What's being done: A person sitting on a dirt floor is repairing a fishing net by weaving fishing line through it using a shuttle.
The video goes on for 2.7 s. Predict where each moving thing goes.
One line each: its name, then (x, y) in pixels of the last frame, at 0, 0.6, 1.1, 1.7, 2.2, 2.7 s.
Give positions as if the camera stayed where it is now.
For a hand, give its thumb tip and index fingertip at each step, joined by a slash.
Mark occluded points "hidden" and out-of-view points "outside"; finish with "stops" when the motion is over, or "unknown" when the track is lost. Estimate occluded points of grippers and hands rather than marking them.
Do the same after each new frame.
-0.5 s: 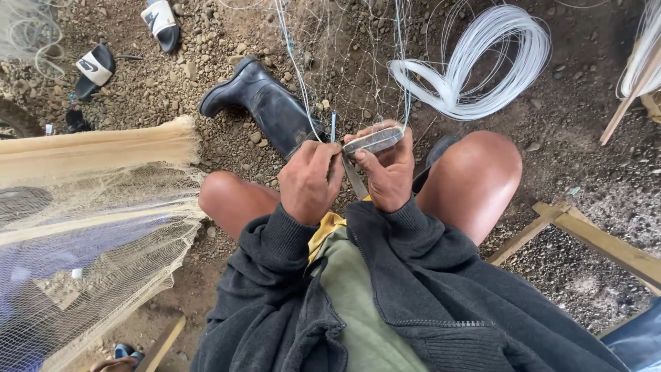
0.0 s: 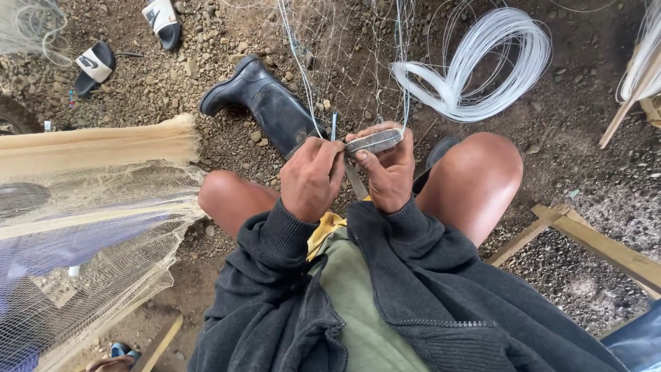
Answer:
grey oblong metal net weight: (374, 142) (374, 140) (372, 135) (370, 131) (366, 124) (364, 125)
right hand: (359, 150)/(381, 127) (359, 148)/(381, 124) (364, 145)/(385, 113) (357, 152)/(397, 106) (353, 151)/(352, 144) (352, 148)/(352, 146)

